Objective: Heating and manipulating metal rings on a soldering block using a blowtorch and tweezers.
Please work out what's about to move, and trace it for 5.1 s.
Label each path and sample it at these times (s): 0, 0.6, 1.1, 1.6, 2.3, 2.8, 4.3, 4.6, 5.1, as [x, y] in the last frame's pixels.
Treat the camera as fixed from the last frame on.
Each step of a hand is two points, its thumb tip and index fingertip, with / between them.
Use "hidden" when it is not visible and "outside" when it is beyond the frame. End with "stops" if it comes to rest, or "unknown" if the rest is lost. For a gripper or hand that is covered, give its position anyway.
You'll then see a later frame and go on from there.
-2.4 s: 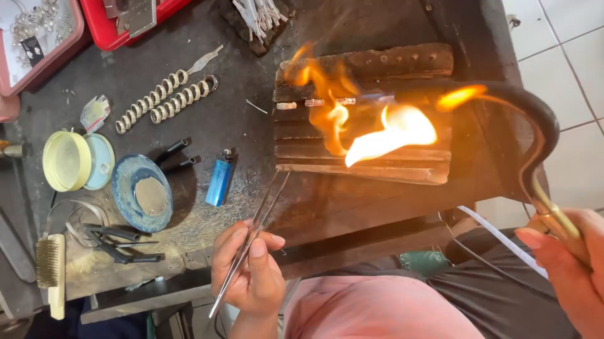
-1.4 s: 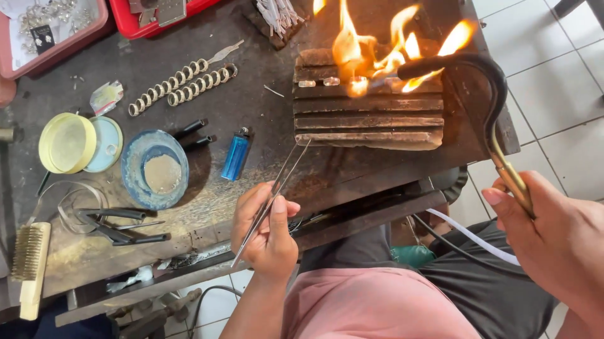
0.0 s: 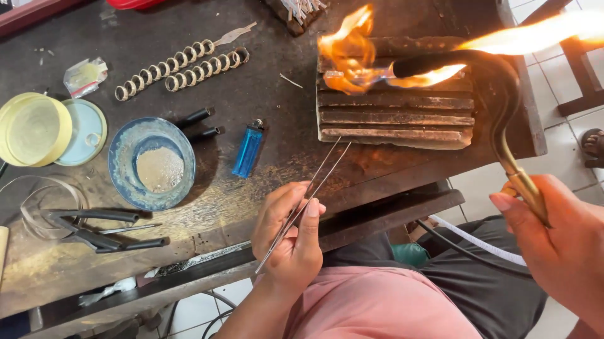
blowtorch with curved black neck and brass handle: [499, 135] [485, 132] [507, 149] [502, 153] [484, 143] [476, 130] [524, 146] [499, 144] [483, 122]
long metal tweezers: [302, 205] [297, 207] [300, 186] [304, 184] [302, 184] [302, 186] [303, 183] [302, 184] [298, 188]
left hand: [310, 205]/[303, 191] [312, 205]/[307, 186] [309, 183]/[307, 168] [314, 182]/[312, 168] [314, 182]/[312, 167] [313, 184]/[311, 170] [313, 181]/[312, 167] [312, 182]/[311, 167] [310, 185]/[307, 172]
right hand: [505, 195]/[509, 209] [495, 196]/[505, 190] [495, 204]/[497, 215] [495, 209]/[498, 220] [495, 206]/[506, 201] [494, 198]/[505, 195] [511, 203]/[510, 216] [500, 207]/[506, 213] [499, 189]/[509, 191]

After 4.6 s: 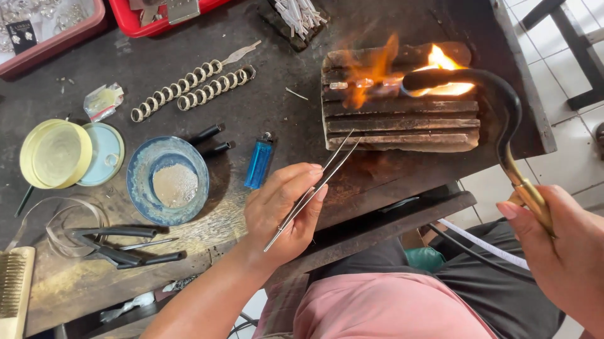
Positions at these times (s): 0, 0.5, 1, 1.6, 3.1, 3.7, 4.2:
blowtorch with curved black neck and brass handle: [504, 143] [486, 122] [538, 143] [493, 127] [519, 147] [521, 150] [506, 143]
right hand: [511, 206]/[518, 211] [508, 187]/[518, 189] [530, 208]/[539, 213] [504, 192]/[514, 186] [514, 207]/[516, 214] [514, 208]/[516, 217] [518, 208]/[534, 203]

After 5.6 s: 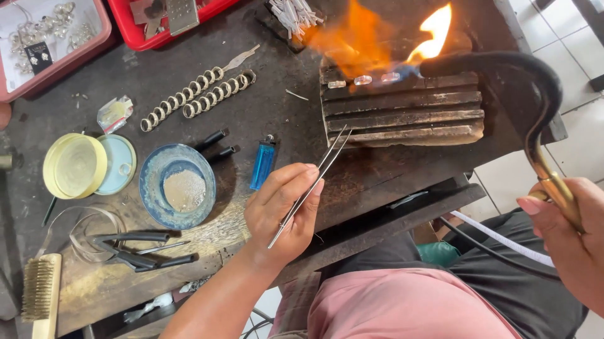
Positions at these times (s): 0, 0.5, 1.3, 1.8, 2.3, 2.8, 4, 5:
blowtorch with curved black neck and brass handle: [533, 139] [516, 141] [508, 117] [528, 136] [521, 131] [564, 123] [508, 142] [530, 131]
right hand: [527, 200]/[533, 213] [520, 205]/[531, 208] [524, 186]/[539, 169] [521, 200]/[532, 209] [527, 199]/[541, 197] [551, 189]/[557, 194] [525, 204]/[543, 193] [533, 199]/[541, 203]

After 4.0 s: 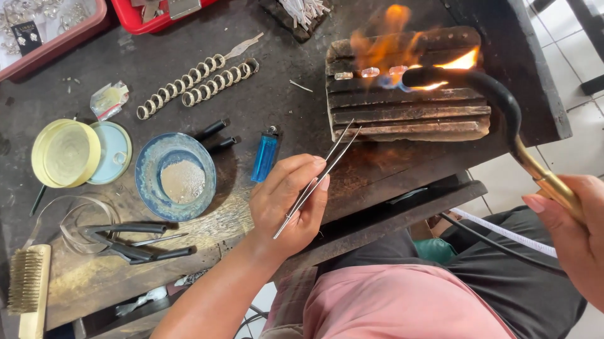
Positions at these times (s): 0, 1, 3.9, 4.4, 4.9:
blowtorch with curved black neck and brass handle: [513, 139] [537, 129] hidden [508, 134] [531, 124]
long metal tweezers: [316, 180] [315, 181] [298, 180] [299, 180] [306, 176]
left hand: [323, 178]/[322, 166] [322, 178]/[321, 166] [308, 175]/[307, 163] [307, 176]/[305, 164] [315, 177]/[311, 161]

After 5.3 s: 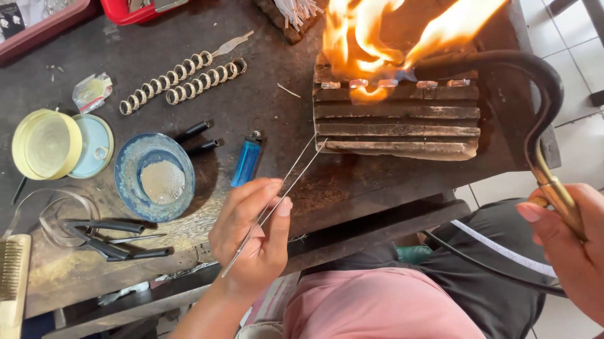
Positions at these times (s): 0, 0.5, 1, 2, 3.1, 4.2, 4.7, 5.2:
blowtorch with curved black neck and brass handle: [533, 143] [516, 137] [505, 136] [527, 143] [530, 143] [518, 150] [520, 147] [526, 157]
long metal tweezers: [273, 206] [283, 205] [280, 207] [269, 214] [307, 151] [314, 148] [324, 155] [321, 151]
left hand: [282, 202]/[275, 189] [286, 208]/[280, 197] [284, 207]/[277, 198] [279, 214]/[269, 201] [312, 150]/[309, 137] [317, 147]/[316, 133] [319, 153]/[327, 138] [326, 149]/[326, 136]
right hand: [529, 209]/[533, 212] [518, 196]/[521, 207] [513, 196]/[514, 202] [517, 207]/[520, 207] [505, 203]/[505, 209] [498, 206]/[498, 216] [498, 208]/[499, 216] [502, 217]/[504, 222]

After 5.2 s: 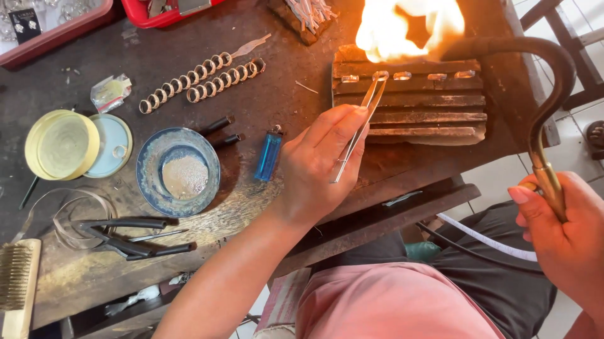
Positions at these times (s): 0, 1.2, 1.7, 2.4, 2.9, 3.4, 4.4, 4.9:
blowtorch with curved black neck and brass handle: [536, 134] [493, 125] [497, 123] [480, 123] [498, 123] [501, 133] [487, 126] [464, 135]
long metal tweezers: [360, 129] [319, 190] [309, 189] [305, 187] [307, 185] stops
left hand: [363, 128]/[367, 113] [328, 187]/[324, 176] [316, 189]/[313, 178] [314, 187]/[310, 175] [315, 184]/[313, 173] stops
right hand: [519, 190]/[520, 196] [512, 190]/[524, 202] [504, 185]/[514, 186] [490, 190]/[505, 190] [494, 184]/[512, 211] [496, 191]/[507, 201] [491, 193]/[504, 191] [480, 194]/[495, 188]

